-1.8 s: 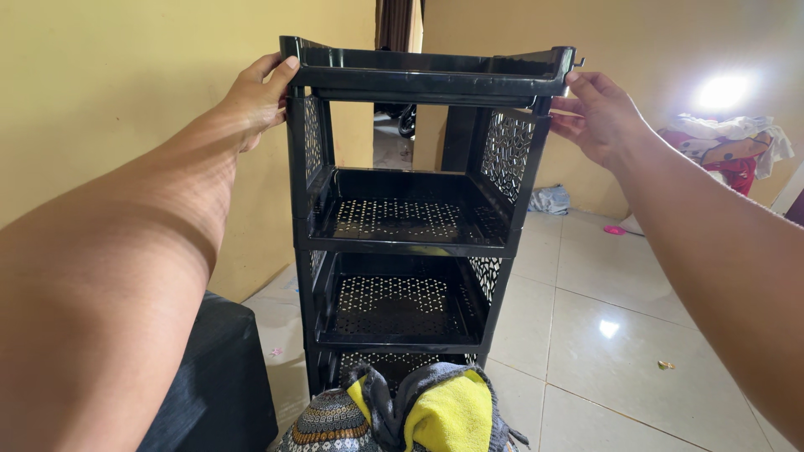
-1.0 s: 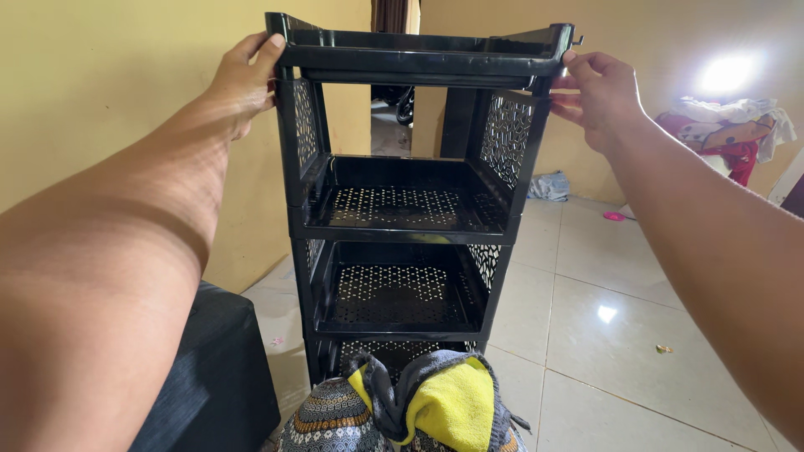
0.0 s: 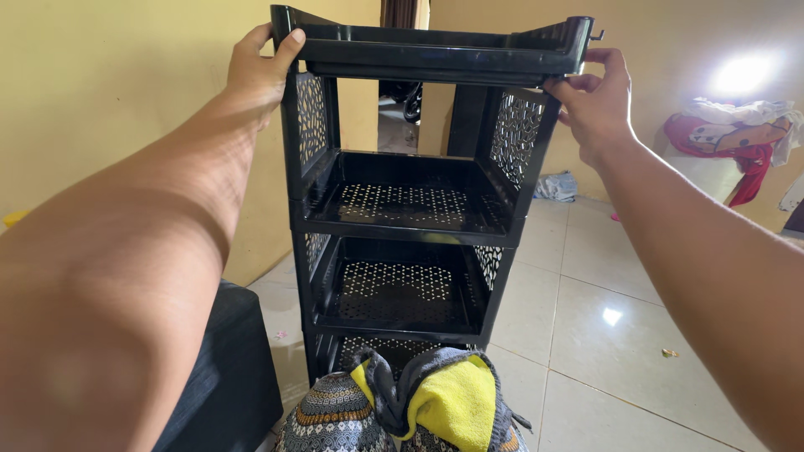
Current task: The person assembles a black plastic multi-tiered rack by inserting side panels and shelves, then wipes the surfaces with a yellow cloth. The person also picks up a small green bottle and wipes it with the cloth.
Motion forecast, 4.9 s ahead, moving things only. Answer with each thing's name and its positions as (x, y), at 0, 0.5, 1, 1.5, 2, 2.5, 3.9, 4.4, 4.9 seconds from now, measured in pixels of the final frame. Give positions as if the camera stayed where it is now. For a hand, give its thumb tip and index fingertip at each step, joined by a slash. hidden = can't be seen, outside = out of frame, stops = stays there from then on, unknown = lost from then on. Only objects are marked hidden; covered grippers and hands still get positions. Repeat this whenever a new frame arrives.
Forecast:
black plastic tiered rack: (412, 213) (406, 215) (445, 215) (444, 214) (440, 210) (467, 221) (470, 207) stops
left hand: (297, 33)/(286, 26) (276, 29)/(283, 30) (345, 55)/(333, 34) (375, 62)/(355, 40) (420, 67)/(382, 35) (525, 98)/(505, 49) (379, 60)/(362, 57) (358, 47)/(363, 49) (361, 44)/(357, 39)
right hand: (547, 86)/(578, 58) (558, 70)/(572, 56) (591, 70)/(628, 57) (562, 83)/(618, 64) (538, 59)/(567, 82) (599, 35)/(580, 61) (656, 37)/(631, 66) (655, 24)/(601, 59) (648, 21)/(596, 78)

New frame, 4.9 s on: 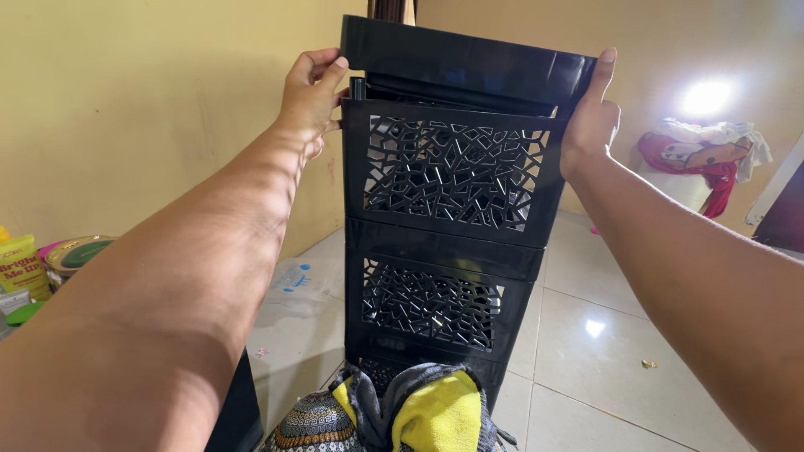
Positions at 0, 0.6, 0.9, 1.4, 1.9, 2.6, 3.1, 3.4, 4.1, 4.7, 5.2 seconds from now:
left hand: (342, 63)/(339, 58) (352, 79)/(346, 73) (351, 74)/(341, 77) (359, 52)/(355, 49) (358, 59)/(357, 51) (350, 75)/(354, 98) (332, 24)/(333, 14) (359, 40)/(361, 26) (355, 47)/(355, 28) (351, 53)/(350, 37) (350, 71)/(346, 87)
right hand: (612, 52)/(568, 103) (611, 39)/(578, 71) (602, 48)/(570, 84) (608, 46)/(573, 79) (609, 51)/(582, 77) (458, 50)/(456, 47) (393, 53)/(406, 38) (392, 54)/(406, 39) (387, 66)/(407, 41) (392, 126)/(402, 42) (390, 128)/(403, 45)

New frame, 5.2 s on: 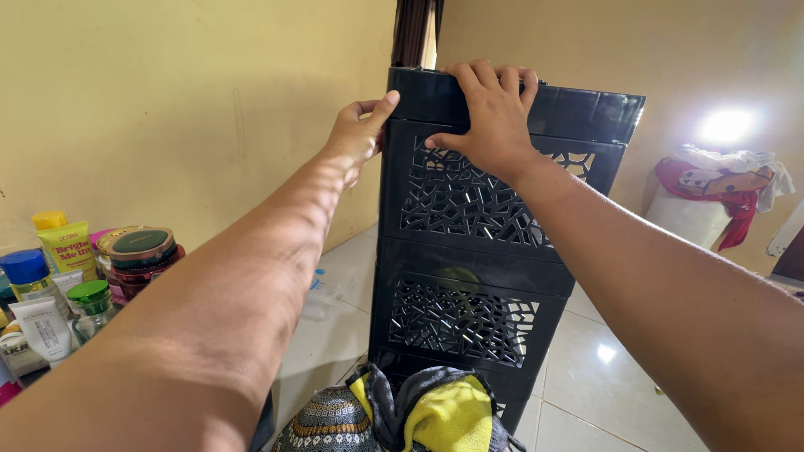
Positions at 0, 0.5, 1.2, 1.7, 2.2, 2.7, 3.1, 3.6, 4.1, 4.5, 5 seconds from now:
black plastic tiered rack: (477, 249) (479, 257) (489, 255) (488, 250) (448, 244) (442, 238) (440, 242) (438, 240) (452, 241) (448, 247) (444, 250)
left hand: (393, 96)/(385, 110) (430, 120)/(413, 120) (544, 155)/(538, 145) (433, 171)/(426, 158) (357, 139)/(326, 117) (344, 130)/(324, 108) (340, 130)/(327, 110) (363, 138)/(338, 115) (427, 133)/(396, 120) (415, 133)/(395, 127) (416, 139)/(384, 125)
right hand: (428, 150)/(446, 73) (465, 163)/(476, 87) (541, 121)/(616, 80) (553, 162)/(610, 97) (572, 166)/(609, 97) (553, 165)/(608, 128) (553, 204)/(551, 196) (566, 166)/(603, 141) (448, 82)/(458, 58) (416, 73)/(428, 73) (400, 87)/(416, 84)

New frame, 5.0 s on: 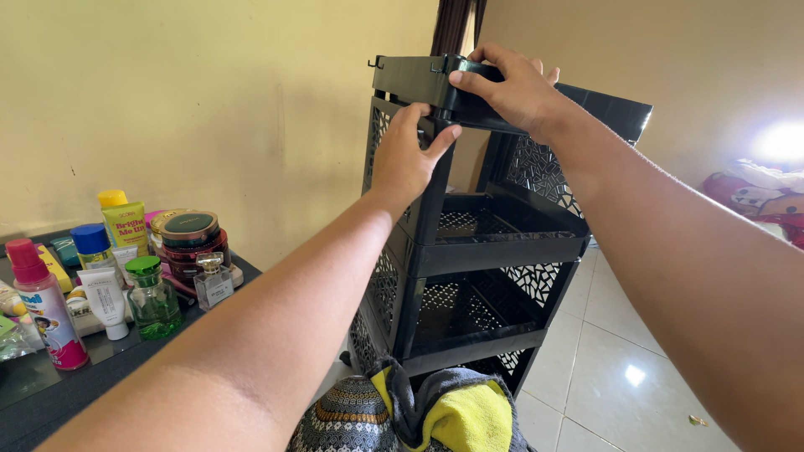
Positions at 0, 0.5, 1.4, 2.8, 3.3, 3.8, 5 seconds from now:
left hand: (462, 131)/(431, 116) (462, 145)/(419, 111) (476, 105)/(464, 95) (425, 71)/(428, 61) (421, 72)/(424, 64) (417, 72)/(422, 61) (447, 146)/(456, 65)
right hand: (452, 79)/(466, 77) (454, 72)/(471, 69) (604, 115)/(616, 84) (619, 83)/(623, 94) (621, 88)/(625, 96) (604, 86)/(617, 78) (493, 170)/(552, 74)

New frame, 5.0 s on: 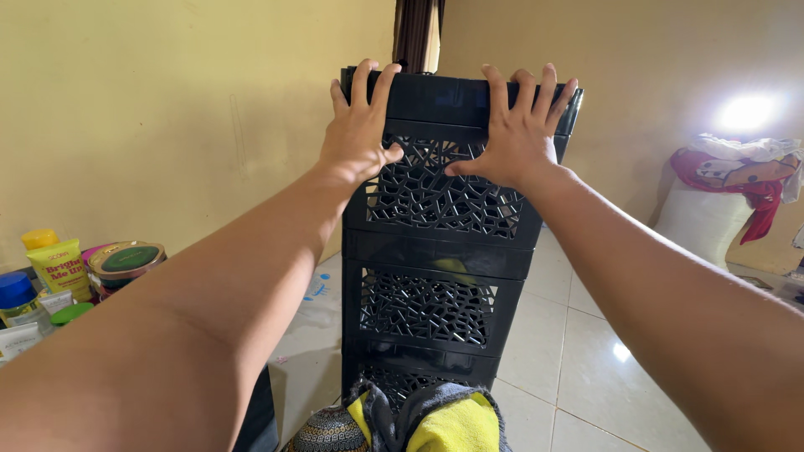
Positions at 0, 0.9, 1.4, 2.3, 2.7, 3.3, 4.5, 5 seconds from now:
black plastic tiered rack: (442, 245) (448, 241) (441, 241) (452, 249) (461, 253) (442, 252) (428, 244) (423, 246)
left hand: (397, 154)/(396, 68) (403, 158)/(376, 57) (375, 144)/(347, 103) (497, 187)/(476, 141) (478, 228)/(484, 202) (361, 190)/(325, 156) (326, 199)/(307, 173) (325, 145)/(292, 113)
right hand: (447, 175)/(495, 71) (452, 168)/(501, 69) (449, 171)/(498, 72) (486, 151)/(557, 134) (493, 180)/(574, 147) (539, 189)/(558, 149) (523, 232)/(528, 221) (544, 140)/(606, 95)

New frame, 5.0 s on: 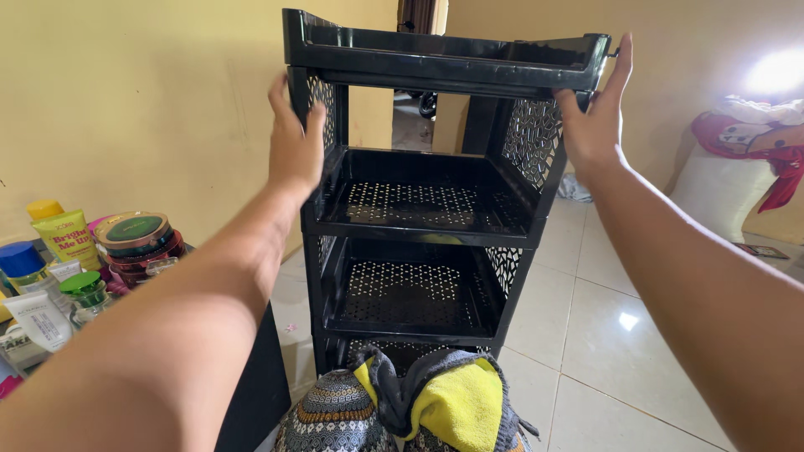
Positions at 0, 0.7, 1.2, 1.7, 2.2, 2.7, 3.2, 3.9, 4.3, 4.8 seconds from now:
yellow and grey cloth: (441, 394) (441, 394) (441, 394) (441, 394) (446, 416) (434, 260) (511, 85) (455, 89) (546, 95) (451, 87)
left hand: (319, 108)/(281, 72) (311, 80)/(321, 41) (330, 103)/(351, 43) (340, 191)/(336, 136) (324, 250)/(316, 203) (333, 158)/(305, 101) (409, 83)/(406, 40) (396, 72)/(397, 46) (402, 72)/(393, 50) (394, 73)/(392, 49)
right hand: (560, 96)/(632, 41) (560, 98)/(593, 36) (560, 113)/(611, 30) (489, 247)/(503, 186) outside/(406, 397) (454, 223)/(457, 205) (547, 24)/(593, 1) (427, 88)/(424, 42) (514, 80)/(523, 42) (417, 72)/(414, 39)

